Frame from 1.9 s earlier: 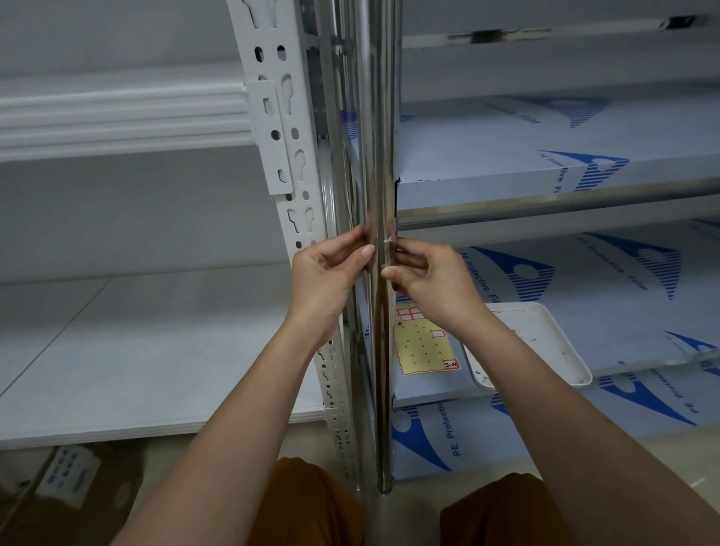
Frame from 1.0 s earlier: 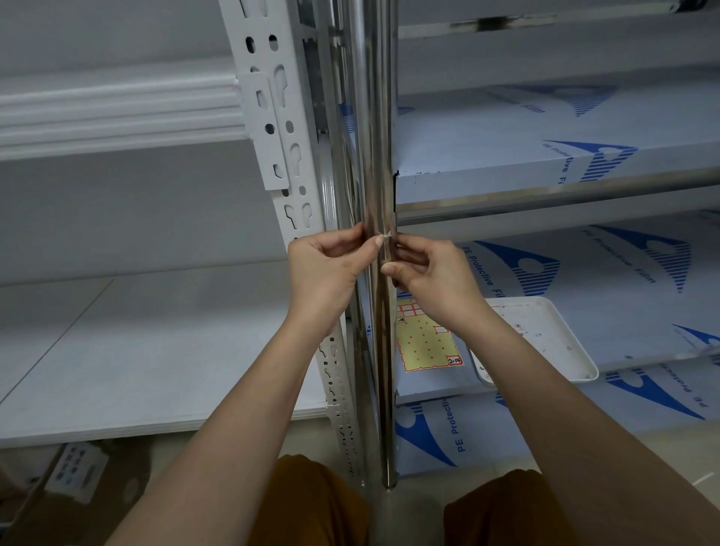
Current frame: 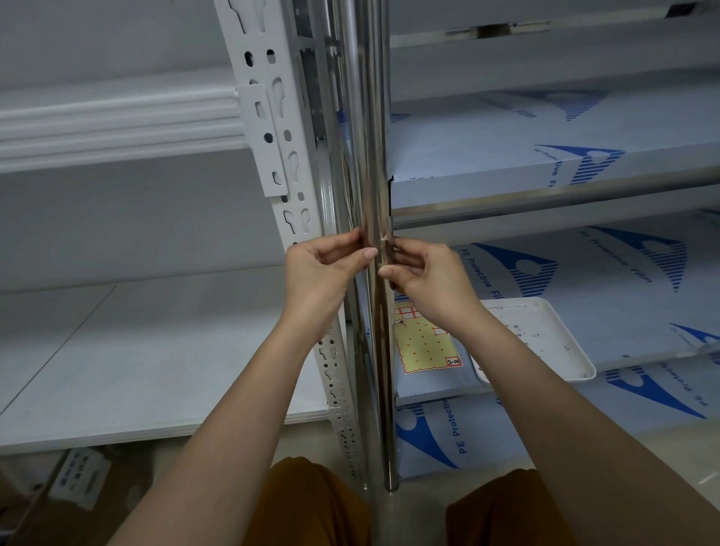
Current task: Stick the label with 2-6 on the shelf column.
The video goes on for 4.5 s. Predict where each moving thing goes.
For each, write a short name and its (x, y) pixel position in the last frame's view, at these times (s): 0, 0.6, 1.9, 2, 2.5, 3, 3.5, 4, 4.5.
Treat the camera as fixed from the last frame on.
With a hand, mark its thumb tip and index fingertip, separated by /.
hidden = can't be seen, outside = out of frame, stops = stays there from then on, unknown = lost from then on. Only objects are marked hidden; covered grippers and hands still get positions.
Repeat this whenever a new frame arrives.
left hand: (372, 253)/(364, 230) (377, 254)/(361, 228) (371, 247)/(358, 216) (372, 247)/(359, 219) (376, 245)/(365, 221) (379, 242)/(366, 221) (374, 244)/(365, 221) (380, 241)/(365, 216) (379, 240)/(366, 221)

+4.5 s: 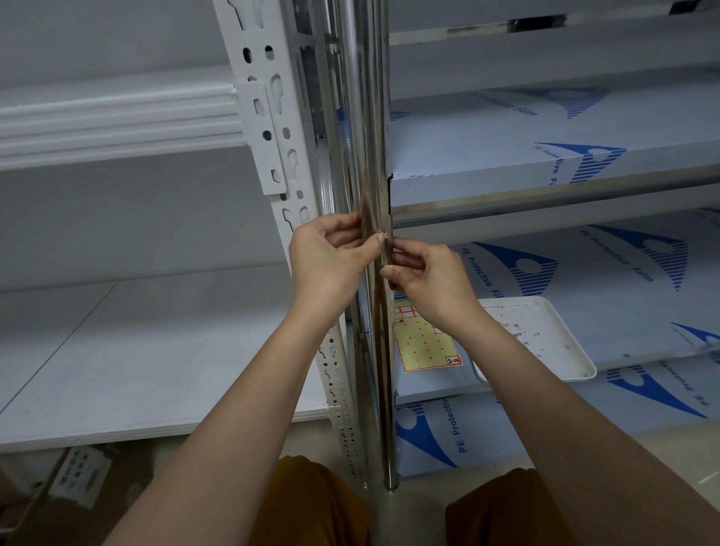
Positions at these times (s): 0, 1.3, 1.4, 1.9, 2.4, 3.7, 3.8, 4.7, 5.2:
left hand: (378, 238)/(366, 219) (379, 241)/(364, 219) (379, 240)/(363, 217) (372, 254)/(357, 208) (383, 263)/(379, 228) (385, 264)/(385, 232) stops
right hand: (383, 267)/(380, 234) (382, 268)/(380, 235) (382, 269)/(381, 235) (399, 252)/(396, 238) (392, 245)/(391, 239) (388, 238)/(393, 240) (390, 240)/(394, 238) (389, 233)/(395, 231) (391, 232)/(394, 229)

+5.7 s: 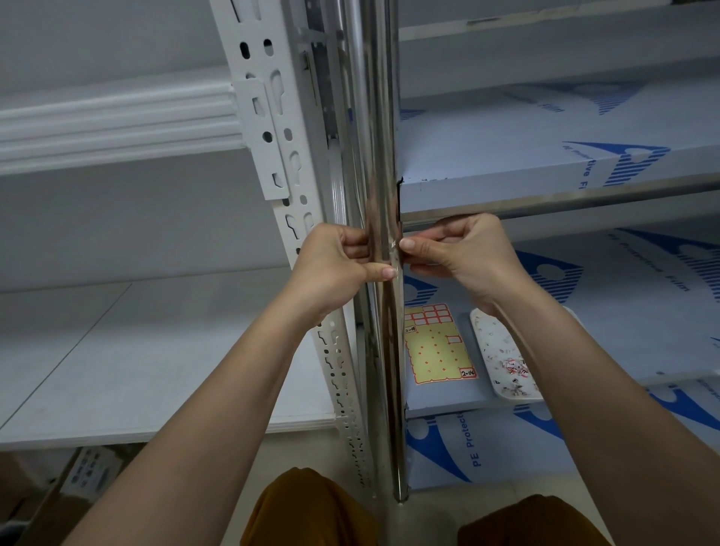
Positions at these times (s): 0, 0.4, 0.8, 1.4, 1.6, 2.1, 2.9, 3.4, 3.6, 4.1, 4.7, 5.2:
right hand: (402, 243)/(404, 239) (400, 244)/(406, 243) (398, 245)/(404, 242) (398, 242)/(403, 242) (400, 242)/(403, 241) (399, 243)/(403, 240) (405, 249)/(408, 246) (399, 250)/(410, 250) (397, 248)/(407, 250) (396, 246)/(407, 246) (398, 254)/(408, 257) (395, 249)/(404, 255)

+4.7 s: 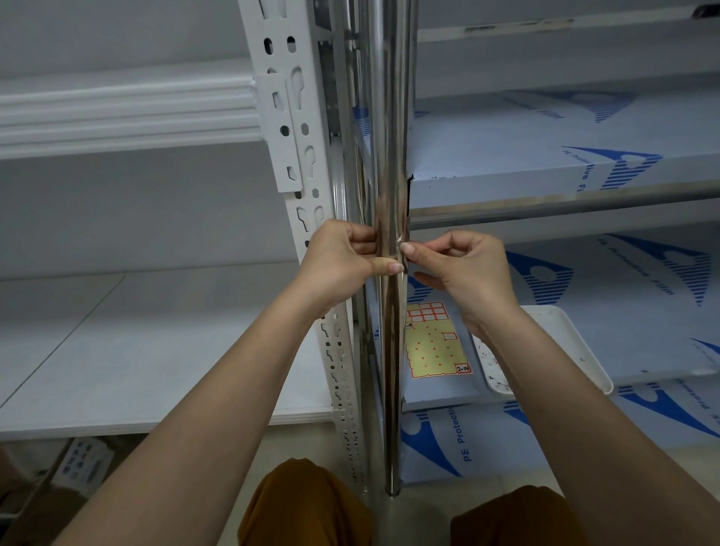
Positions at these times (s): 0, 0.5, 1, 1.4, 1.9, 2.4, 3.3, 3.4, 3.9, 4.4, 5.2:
left hand: (400, 271)/(397, 242) (400, 271)/(399, 244) (401, 271)/(398, 241) (401, 271)/(398, 242) (401, 270)/(398, 241) (401, 271)/(399, 243) (400, 271)/(398, 243) (401, 271)/(399, 242) (404, 268)/(401, 240) (359, 242)/(382, 233) (369, 245)/(383, 237)
right hand: (406, 248)/(415, 251) (403, 243)/(412, 250) (409, 243)/(419, 247) (406, 239)/(416, 240) (403, 236)/(413, 240) (406, 242)/(415, 246) (401, 240)/(410, 250) (400, 240)/(409, 250) (411, 245)/(417, 254) (407, 244)/(408, 235) (398, 238)/(399, 237)

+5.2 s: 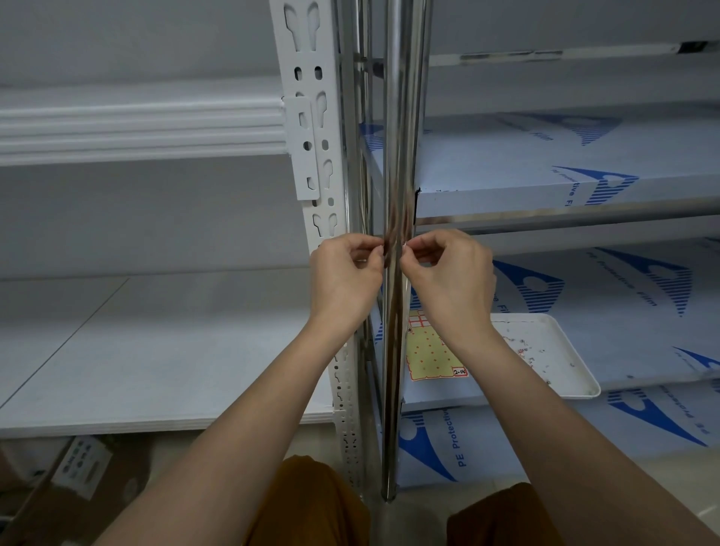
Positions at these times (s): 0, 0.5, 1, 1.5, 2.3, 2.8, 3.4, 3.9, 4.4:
small translucent sticker scrap: (404, 248) hidden hidden hidden (410, 267) (401, 272) hidden hidden hidden
left hand: (377, 250)/(391, 243) (378, 250)/(389, 243) (375, 255)/(390, 246) (373, 254)/(389, 246) (415, 274)/(413, 255) (393, 267)/(400, 273) (370, 246)/(378, 264) (378, 253)/(387, 239) (379, 257)/(388, 245)
right hand: (405, 244)/(406, 243) (403, 241)/(404, 246) (402, 245)/(403, 248) (409, 252)/(409, 253) (428, 272)/(413, 270) (426, 267)/(408, 277) (404, 260)/(405, 228) (406, 260)/(405, 233) (403, 254)/(404, 235)

